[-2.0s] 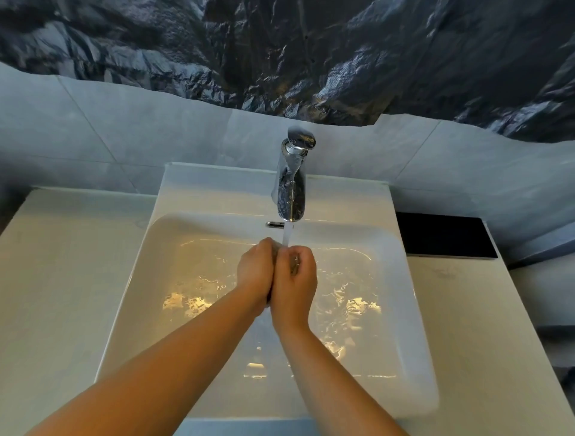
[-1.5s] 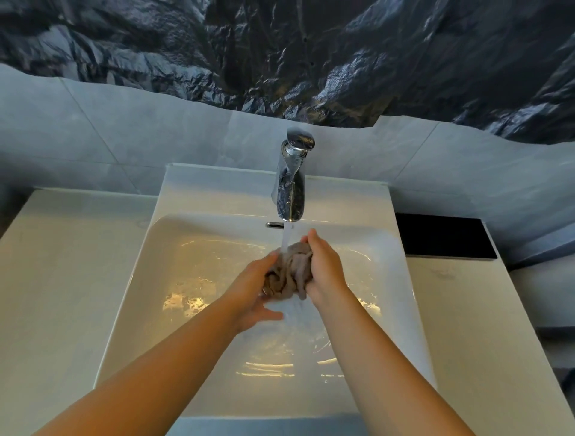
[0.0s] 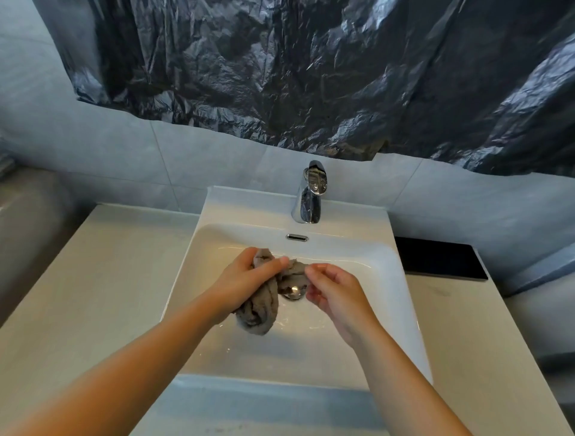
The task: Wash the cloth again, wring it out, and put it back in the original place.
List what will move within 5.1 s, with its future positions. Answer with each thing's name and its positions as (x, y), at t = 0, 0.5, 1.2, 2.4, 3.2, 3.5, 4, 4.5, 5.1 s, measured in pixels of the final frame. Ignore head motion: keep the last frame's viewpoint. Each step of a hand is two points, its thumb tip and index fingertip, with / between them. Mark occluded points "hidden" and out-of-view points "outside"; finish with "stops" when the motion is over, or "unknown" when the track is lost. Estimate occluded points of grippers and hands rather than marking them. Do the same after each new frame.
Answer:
gray-brown cloth: (266, 291) (285, 294) (313, 272) (295, 269) (292, 347) (285, 340) (284, 339) (285, 339) (290, 331)
left hand: (287, 256)/(278, 261) (272, 279)/(254, 266) (310, 255)/(305, 246) (267, 231)/(238, 235) (264, 345)/(237, 344) (261, 311)/(253, 315) (253, 317)/(246, 307) (250, 313)/(250, 309) (240, 307)/(228, 301)
right hand: (306, 269)/(300, 271) (306, 243)/(307, 250) (337, 216)/(336, 222) (381, 224)/(382, 232) (363, 353)/(364, 363) (336, 326)/(338, 337) (332, 323)/(330, 328) (343, 326)/(339, 325) (355, 316)/(359, 321)

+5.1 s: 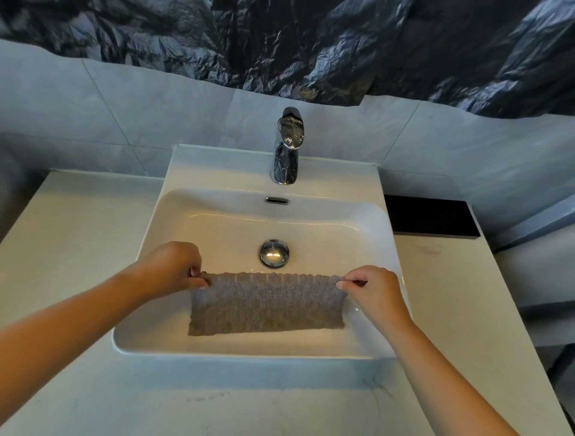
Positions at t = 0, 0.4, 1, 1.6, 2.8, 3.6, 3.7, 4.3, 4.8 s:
gray-brown cloth: (268, 303) (290, 252) (278, 304) (236, 303) (247, 308) (267, 253) (268, 249) (277, 258) (275, 244)
left hand: (212, 280)/(199, 274) (221, 249)/(218, 234) (225, 272)/(225, 274) (216, 268)/(215, 276) (235, 258)/(236, 288) (245, 211)/(257, 233) (253, 202)/(245, 231) (275, 220)/(269, 231) (266, 231)/(271, 242)
right hand: (338, 283)/(342, 288) (367, 256)/(361, 240) (344, 280)/(338, 277) (246, 270)/(242, 264) (265, 299)/(257, 292) (296, 240)/(297, 235) (298, 223)/(293, 229) (267, 248)/(267, 258) (295, 238)/(297, 220)

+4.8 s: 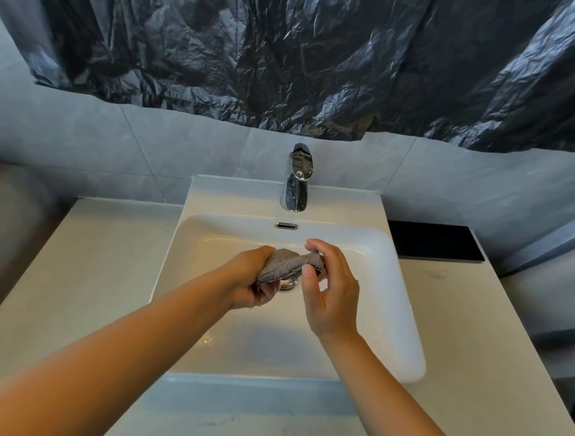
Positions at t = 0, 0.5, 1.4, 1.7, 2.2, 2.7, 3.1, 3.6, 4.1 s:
gray-brown cloth: (287, 266) (287, 254) (285, 267) (280, 255) (286, 268) (286, 267) (288, 259) (283, 270) (291, 270)
left hand: (279, 254)/(283, 264) (281, 218)/(272, 243) (285, 263)/(285, 273) (267, 221)/(276, 247) (282, 229)/(278, 253) (283, 229)/(278, 253) (292, 232)/(279, 254) (278, 233)/(269, 253) (286, 243)/(277, 261)
right hand: (307, 260)/(308, 244) (296, 252)/(292, 262) (287, 270)/(291, 248) (295, 233)/(290, 260) (293, 265)/(290, 278) (299, 255)/(284, 271) (306, 242)/(293, 271) (281, 273)/(282, 286) (306, 259)/(297, 270)

